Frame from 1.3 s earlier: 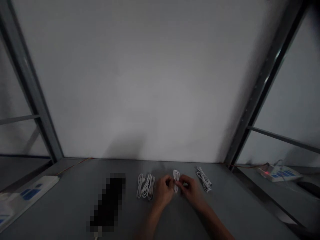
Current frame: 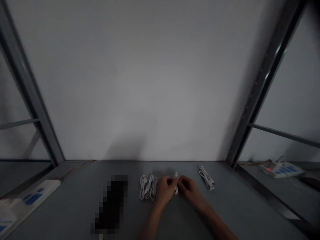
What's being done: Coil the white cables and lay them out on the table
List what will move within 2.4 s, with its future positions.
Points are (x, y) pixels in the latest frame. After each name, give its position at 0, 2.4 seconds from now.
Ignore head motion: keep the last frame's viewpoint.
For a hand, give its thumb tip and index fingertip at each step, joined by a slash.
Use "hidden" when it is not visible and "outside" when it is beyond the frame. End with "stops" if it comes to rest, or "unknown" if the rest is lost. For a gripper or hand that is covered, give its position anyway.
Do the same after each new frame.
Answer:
coiled white cable: (176, 183) (201, 177)
left hand: (176, 178)/(176, 186) (156, 185)/(158, 173)
right hand: (176, 180)/(179, 188) (207, 180)/(203, 182)

